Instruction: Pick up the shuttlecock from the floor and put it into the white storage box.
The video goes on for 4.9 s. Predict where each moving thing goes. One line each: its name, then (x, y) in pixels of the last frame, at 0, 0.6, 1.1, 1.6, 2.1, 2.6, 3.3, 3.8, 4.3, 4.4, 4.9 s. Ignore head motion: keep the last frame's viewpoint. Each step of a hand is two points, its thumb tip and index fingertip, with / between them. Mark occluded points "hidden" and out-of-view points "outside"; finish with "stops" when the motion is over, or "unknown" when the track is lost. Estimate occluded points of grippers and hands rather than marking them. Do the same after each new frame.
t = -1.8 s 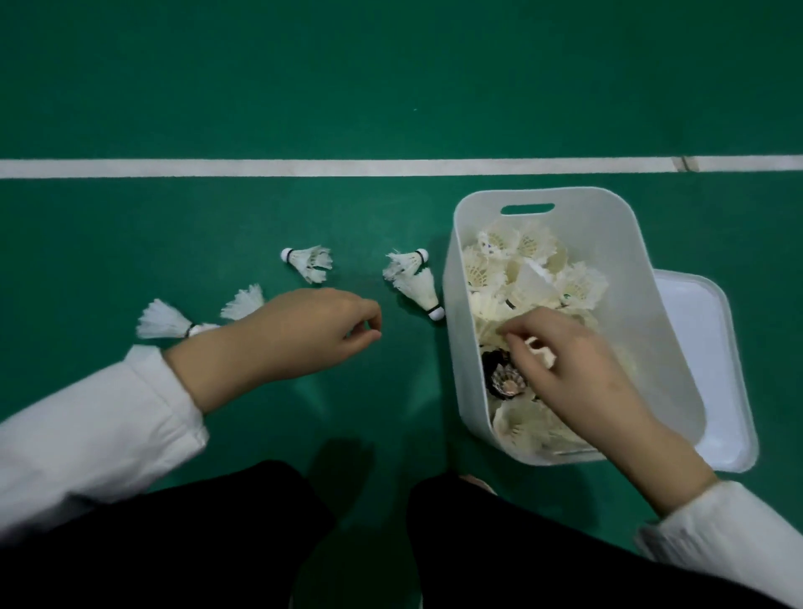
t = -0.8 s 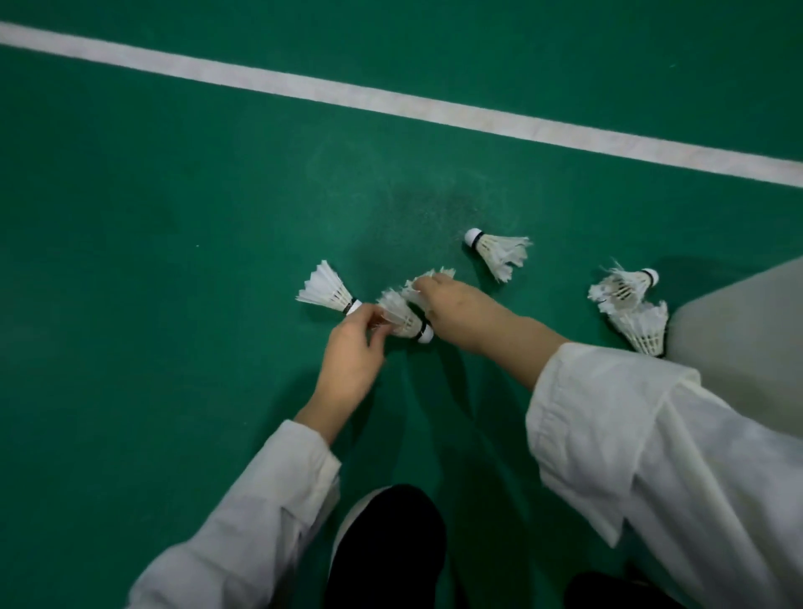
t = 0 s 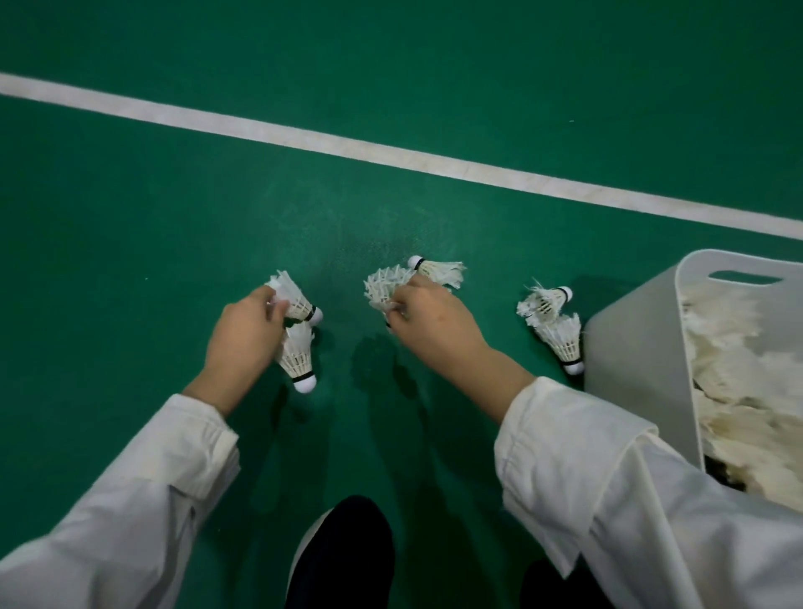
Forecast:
white feather shuttlecock: (294, 299) (625, 252) outside (749, 471) (744, 471) outside hidden hidden hidden hidden hidden
white feather shuttlecock: (297, 355) (569, 365) outside outside outside outside outside outside (735, 432) (744, 438) hidden
white feather shuttlecock: (386, 290) outside outside outside hidden hidden hidden hidden hidden hidden hidden
left hand: (281, 300)/(276, 305) (700, 280)/(656, 288) outside outside outside outside outside outside (690, 434)/(651, 414) (643, 393)/(607, 382) (465, 333)/(467, 319)
right hand: (395, 299)/(396, 302) (796, 403)/(762, 396) outside outside outside outside outside outside (765, 467)/(744, 454) (780, 478)/(753, 448) (597, 377)/(589, 370)

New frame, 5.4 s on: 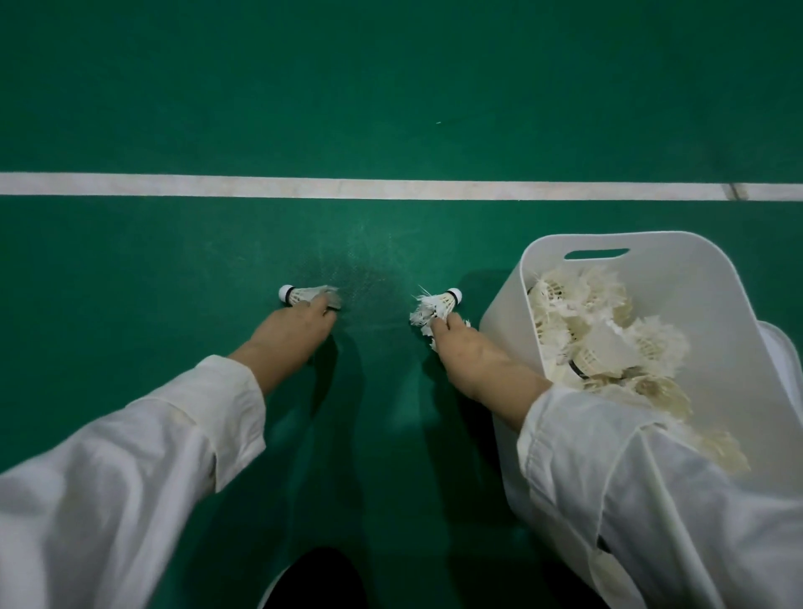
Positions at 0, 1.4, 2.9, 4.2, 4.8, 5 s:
frayed white shuttlecock: (310, 298) (436, 361) (454, 369) (628, 517) (707, 431) (678, 406)
frayed white shuttlecock: (435, 305) (435, 305) (551, 283) (690, 407) (691, 373) (657, 381)
white feather shuttlecock: (433, 330) (469, 337) (706, 331) (736, 353) stops
left hand: (303, 324)/(327, 304) (427, 336)/(430, 345) (557, 290)/(541, 298) (703, 454)/(678, 457) outside/(750, 434) (743, 468)/(708, 460)
right hand: (461, 356)/(438, 324) (530, 395)/(497, 375) (756, 345)/(755, 360) (761, 403)/(746, 351) (717, 403)/(706, 403) (685, 405)/(668, 406)

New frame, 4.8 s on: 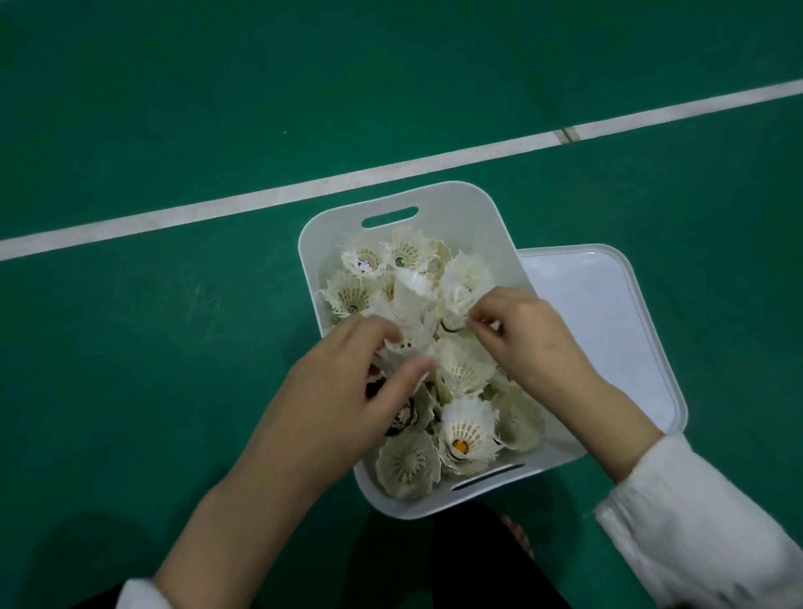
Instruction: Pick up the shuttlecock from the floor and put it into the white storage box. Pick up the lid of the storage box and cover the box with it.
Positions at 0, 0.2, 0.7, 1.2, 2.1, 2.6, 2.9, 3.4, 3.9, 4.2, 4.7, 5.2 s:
frayed white shuttlecock: (404, 339) (404, 326) (403, 329) (360, 268) hidden hidden hidden hidden hidden hidden hidden hidden
frayed white shuttlecock: (460, 299) (461, 315) hidden hidden (356, 343) hidden hidden hidden hidden hidden hidden hidden
white storage box: (439, 350) (439, 350) (439, 350) (434, 347) (328, 363) (322, 364) (322, 364) (322, 364) (322, 364) (322, 364) (322, 364) hidden
white box lid: (602, 339) (602, 339) (602, 339) (602, 339) (602, 339) (602, 339) (668, 372) (752, 186) hidden (30, 321) (135, 543) (124, 583)
left hand: (434, 349)/(416, 331) (413, 360)/(404, 362) (413, 360)/(406, 354) (332, 329)/(314, 335) (206, 384)/(196, 388) (444, 321)/(429, 305) (524, 368)/(513, 363) (499, 303)/(484, 279) (219, 257)/(219, 251) (132, 293)/(184, 315) (192, 376)/(207, 363) (204, 398)/(215, 380)
right hand: (476, 319)/(473, 322) (478, 329)/(472, 334) (433, 349)/(397, 310) (375, 282)/(373, 284) (452, 300)/(441, 297) (520, 402)/(541, 392) (527, 410)/(535, 395) (571, 262)/(598, 277) (425, 171)/(440, 178) (338, 246)/(324, 239) (424, 336)/(423, 342) (431, 356)/(429, 357)

